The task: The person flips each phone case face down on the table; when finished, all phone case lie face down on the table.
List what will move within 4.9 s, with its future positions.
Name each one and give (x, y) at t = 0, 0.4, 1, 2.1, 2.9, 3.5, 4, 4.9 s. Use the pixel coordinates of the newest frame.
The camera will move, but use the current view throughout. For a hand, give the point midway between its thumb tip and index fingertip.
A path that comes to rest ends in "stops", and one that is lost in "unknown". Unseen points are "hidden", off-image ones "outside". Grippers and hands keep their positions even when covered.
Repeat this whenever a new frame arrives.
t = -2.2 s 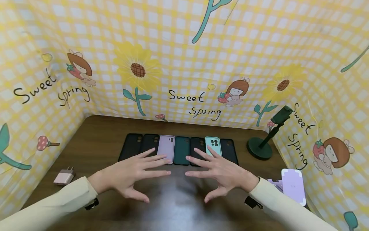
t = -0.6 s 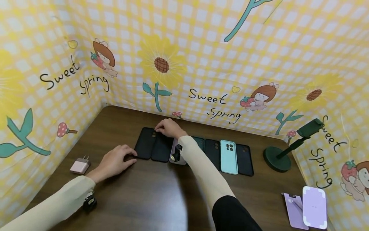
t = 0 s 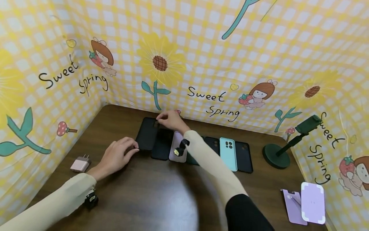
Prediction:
black phone case: (147, 134) (171, 137) (202, 146) (198, 150) (173, 136) (150, 135) (146, 140) (151, 134)
left hand: (134, 150) (156, 155) (182, 165) (189, 159) (155, 144) (139, 143) (136, 147) (151, 157)
right hand: (152, 120) (174, 119) (200, 124) (182, 130) (175, 118) (152, 122) (148, 131) (165, 130)

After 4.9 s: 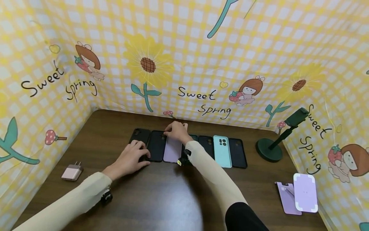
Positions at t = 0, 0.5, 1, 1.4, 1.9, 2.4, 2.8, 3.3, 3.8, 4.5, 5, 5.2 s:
black phone case: (156, 146) (155, 139) (165, 136) (166, 132) (165, 126) (161, 139) (159, 136) (156, 140) (151, 146) (149, 148) (159, 145) (159, 145)
left hand: (144, 160) (142, 152) (153, 150) (152, 146) (153, 138) (157, 140) (149, 139) (146, 143) (146, 149) (146, 153) (156, 155) (162, 160)
right hand: (158, 132) (159, 123) (165, 112) (165, 109) (158, 108) (158, 119) (161, 116) (159, 121) (158, 133) (157, 138) (170, 131) (174, 134)

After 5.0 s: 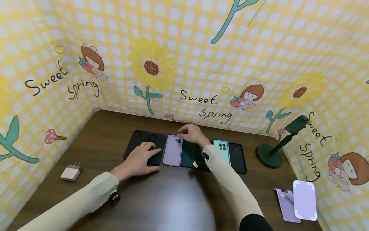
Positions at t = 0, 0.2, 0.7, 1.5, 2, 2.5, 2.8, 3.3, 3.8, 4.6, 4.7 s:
lavender phone case: (172, 150) (172, 150) (176, 148) (183, 136) (191, 134) (190, 138) (184, 138) (185, 138) (183, 147) (186, 149) (186, 149)
left hand: (156, 157) (162, 163) (162, 163) (164, 152) (168, 149) (175, 145) (170, 143) (165, 144) (166, 154) (172, 159) (176, 162)
right hand: (171, 133) (174, 136) (173, 134) (181, 116) (179, 114) (173, 121) (176, 122) (178, 120) (175, 133) (184, 136) (187, 138)

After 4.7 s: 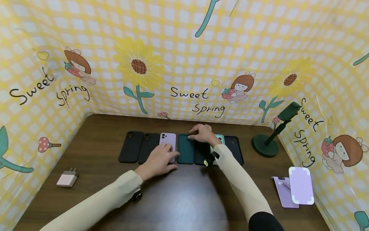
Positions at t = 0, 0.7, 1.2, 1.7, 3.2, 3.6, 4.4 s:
dark green phone case: (186, 149) (187, 132) (188, 128) (190, 129) (186, 133) (186, 143) (186, 147)
left hand: (172, 160) (176, 146) (176, 144) (177, 144) (175, 141) (178, 148) (177, 154)
right hand: (182, 135) (185, 115) (188, 109) (185, 115) (187, 116) (186, 128) (181, 135)

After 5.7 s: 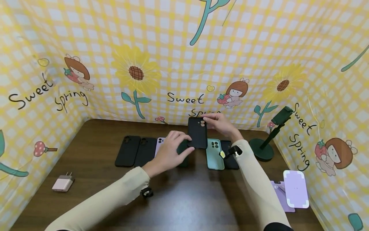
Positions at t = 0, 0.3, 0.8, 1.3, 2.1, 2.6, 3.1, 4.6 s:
black phone case: (198, 133) (195, 130) (198, 131) (198, 131) (195, 136) (197, 143) (199, 151) (204, 149)
light turquoise phone case: (214, 155) (214, 155) (214, 155) (214, 155) (214, 155) (214, 155) (214, 155) (213, 141)
left hand: (187, 144) (184, 141) (186, 143) (193, 142) (186, 147) (191, 152) (195, 158) (202, 157)
right hand: (196, 117) (196, 114) (192, 116) (190, 122) (194, 123) (196, 130) (196, 139) (208, 123)

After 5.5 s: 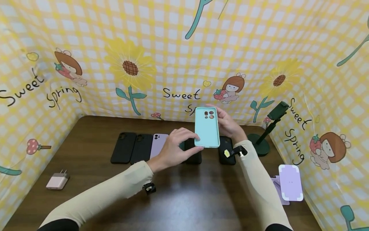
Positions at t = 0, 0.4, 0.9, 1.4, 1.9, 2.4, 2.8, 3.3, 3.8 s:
light turquoise phone case: (207, 128) (208, 129) (206, 135) (207, 131) (207, 133) (213, 142) (212, 149) stops
left hand: (195, 145) (195, 147) (206, 146) (203, 142) (195, 144) (202, 151) (202, 157) (200, 157) (215, 160)
right hand: (202, 110) (201, 115) (196, 122) (201, 120) (206, 115) (210, 126) (208, 133) (209, 133) (220, 136)

